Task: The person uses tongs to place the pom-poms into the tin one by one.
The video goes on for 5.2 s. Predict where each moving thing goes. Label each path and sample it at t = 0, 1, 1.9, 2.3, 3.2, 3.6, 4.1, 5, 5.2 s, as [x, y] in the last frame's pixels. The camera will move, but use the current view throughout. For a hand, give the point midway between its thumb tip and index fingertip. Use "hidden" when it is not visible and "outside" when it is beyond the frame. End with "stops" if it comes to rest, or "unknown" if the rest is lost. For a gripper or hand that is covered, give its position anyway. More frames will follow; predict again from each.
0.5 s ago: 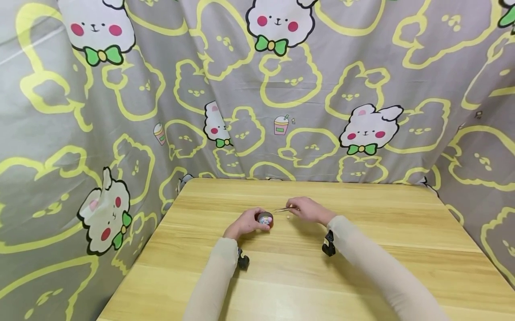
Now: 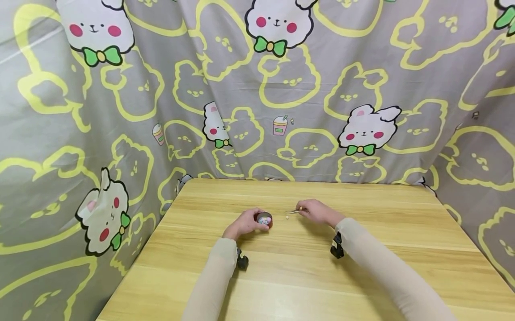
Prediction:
small metal tongs: [297, 211] [295, 215] [297, 215] [298, 214] [299, 213] [298, 211] [292, 208] [276, 211] [276, 212]
small yellow pom-pom: [287, 217] [287, 217] [287, 217] [287, 217] [289, 217] [288, 213] [281, 210] [266, 214] [266, 215]
right hand: [298, 214] [297, 218] [298, 218] [300, 218] [302, 216] [302, 213] [294, 210] [279, 213] [278, 214]

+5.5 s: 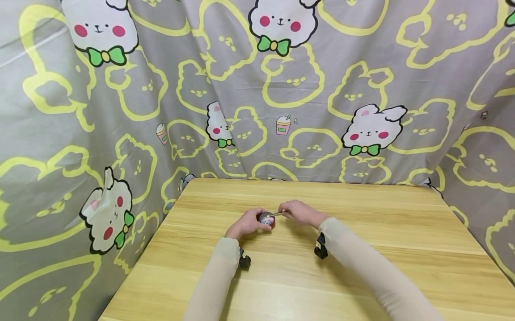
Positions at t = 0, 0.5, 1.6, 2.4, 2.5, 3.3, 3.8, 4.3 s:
small metal tongs: [278, 213] [279, 215] [288, 210] [312, 208] [314, 207] [337, 209] [341, 211] [341, 211]
right hand: [281, 215] [280, 217] [291, 212] [314, 211] [317, 210] [340, 213] [345, 215] [345, 216]

